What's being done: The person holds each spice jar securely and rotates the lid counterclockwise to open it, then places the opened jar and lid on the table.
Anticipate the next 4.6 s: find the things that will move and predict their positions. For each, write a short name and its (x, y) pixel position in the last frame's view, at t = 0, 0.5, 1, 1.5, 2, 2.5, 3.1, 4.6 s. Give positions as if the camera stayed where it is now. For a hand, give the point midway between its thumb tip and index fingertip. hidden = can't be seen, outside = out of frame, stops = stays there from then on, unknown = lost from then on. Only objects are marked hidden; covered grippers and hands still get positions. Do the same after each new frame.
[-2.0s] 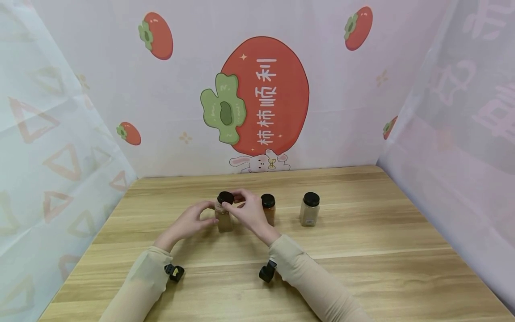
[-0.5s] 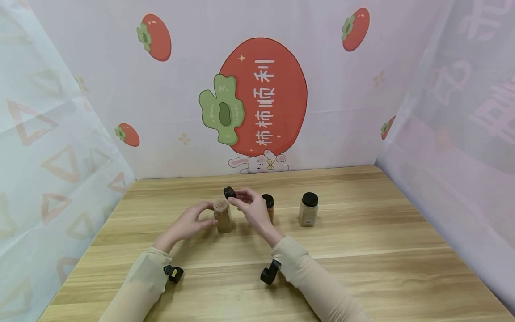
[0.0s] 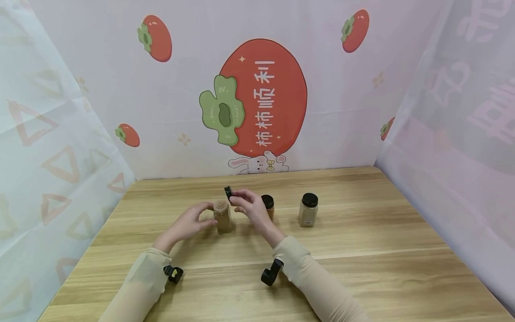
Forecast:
black spice jar lid with white liner: (229, 193) (229, 194) (227, 195) (227, 196) (230, 199) (231, 201) (231, 206) (229, 221)
right hand: (230, 196) (230, 197) (229, 198) (228, 200) (229, 201) (230, 203) (231, 208) (226, 223)

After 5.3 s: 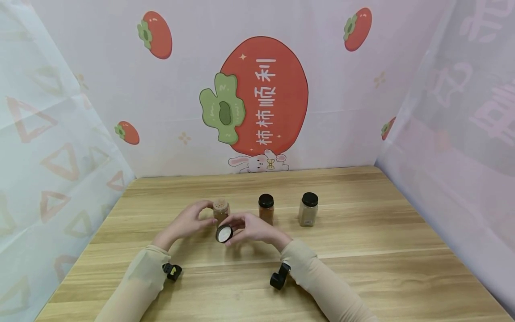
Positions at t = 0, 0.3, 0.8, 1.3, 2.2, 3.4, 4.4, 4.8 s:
black spice jar lid with white liner: (224, 233) (224, 236) (222, 242) (221, 246) (220, 249) stops
right hand: (222, 238) (222, 239) (221, 247) (220, 250) (219, 254) (221, 256) stops

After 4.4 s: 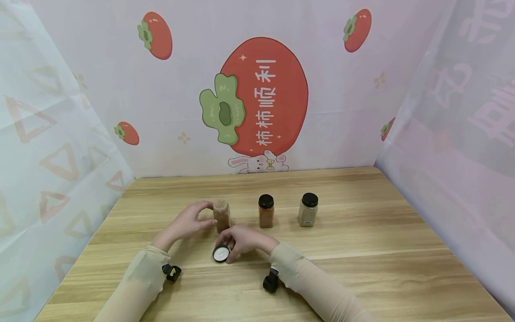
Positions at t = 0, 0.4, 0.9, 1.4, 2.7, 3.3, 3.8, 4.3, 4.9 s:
right hand: (221, 257) (223, 256) (231, 248) (239, 244) (269, 228) (278, 215) (273, 203) (267, 199) (263, 201)

